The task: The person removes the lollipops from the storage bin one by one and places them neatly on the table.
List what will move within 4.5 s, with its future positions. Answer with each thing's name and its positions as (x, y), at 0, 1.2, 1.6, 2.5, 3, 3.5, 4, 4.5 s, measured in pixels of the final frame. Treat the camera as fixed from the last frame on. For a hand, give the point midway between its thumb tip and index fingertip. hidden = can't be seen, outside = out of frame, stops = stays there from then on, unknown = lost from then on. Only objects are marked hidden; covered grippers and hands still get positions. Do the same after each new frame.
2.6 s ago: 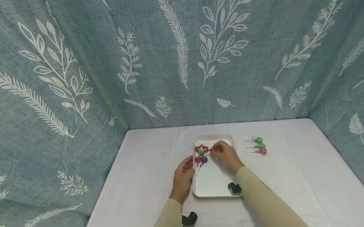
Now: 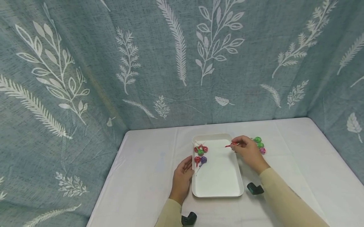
red lollipop: (232, 145) (248, 146) (252, 150) (261, 152) stops
right hand: (223, 142) (239, 144) (242, 147) (251, 149) (253, 151) stops

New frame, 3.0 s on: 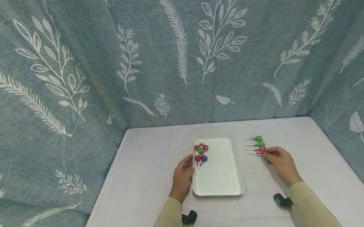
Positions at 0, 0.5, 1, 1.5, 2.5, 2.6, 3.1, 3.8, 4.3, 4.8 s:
right hand: (254, 151) (254, 151) (254, 151) (255, 149) (251, 142) (249, 141) (236, 141) (218, 139) (211, 138) (205, 139)

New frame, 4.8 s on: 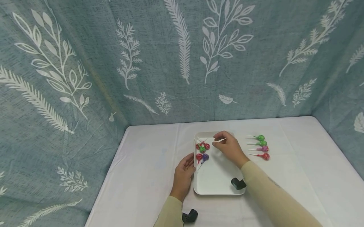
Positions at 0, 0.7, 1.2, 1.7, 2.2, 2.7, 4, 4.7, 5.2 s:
red lollipop: (207, 146) (207, 146) (206, 146) (208, 147) (211, 144) (211, 145) (220, 136) (228, 137) (234, 140)
right hand: (206, 139) (201, 142) (199, 145) (200, 147) (203, 143) (202, 144) (210, 135) (219, 136) (223, 138)

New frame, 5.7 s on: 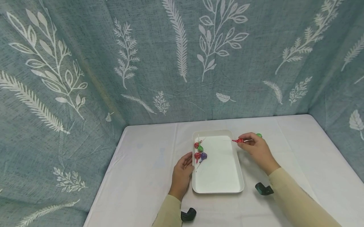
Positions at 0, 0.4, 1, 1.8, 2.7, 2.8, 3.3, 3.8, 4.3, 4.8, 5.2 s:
red lollipop: (239, 141) (244, 144) (252, 149) (263, 154) (264, 157) (264, 157) (264, 157) (264, 157) (265, 160) stops
right hand: (229, 139) (234, 142) (241, 147) (252, 151) (255, 156) (255, 156) (255, 156) (255, 155) (257, 154) (257, 151) (252, 147)

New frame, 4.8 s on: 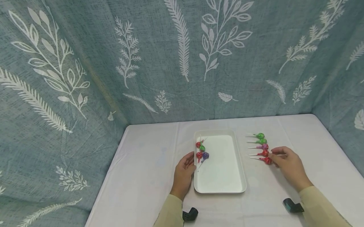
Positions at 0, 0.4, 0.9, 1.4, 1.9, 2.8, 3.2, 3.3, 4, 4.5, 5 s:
right hand: (260, 151) (254, 148) (240, 145) (225, 147) (212, 145) (203, 143) (200, 147) (200, 148) (198, 153) (199, 153) (201, 151)

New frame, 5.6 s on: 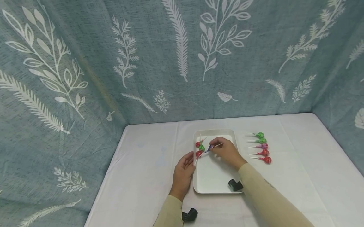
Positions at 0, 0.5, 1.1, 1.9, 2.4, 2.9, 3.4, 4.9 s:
purple lollipop: (210, 148) (217, 143) (223, 143) (234, 144) (240, 145) (245, 148) (251, 148) (267, 158)
right hand: (203, 146) (208, 141) (215, 141) (225, 141) (231, 143) (235, 145) (241, 145) (256, 155)

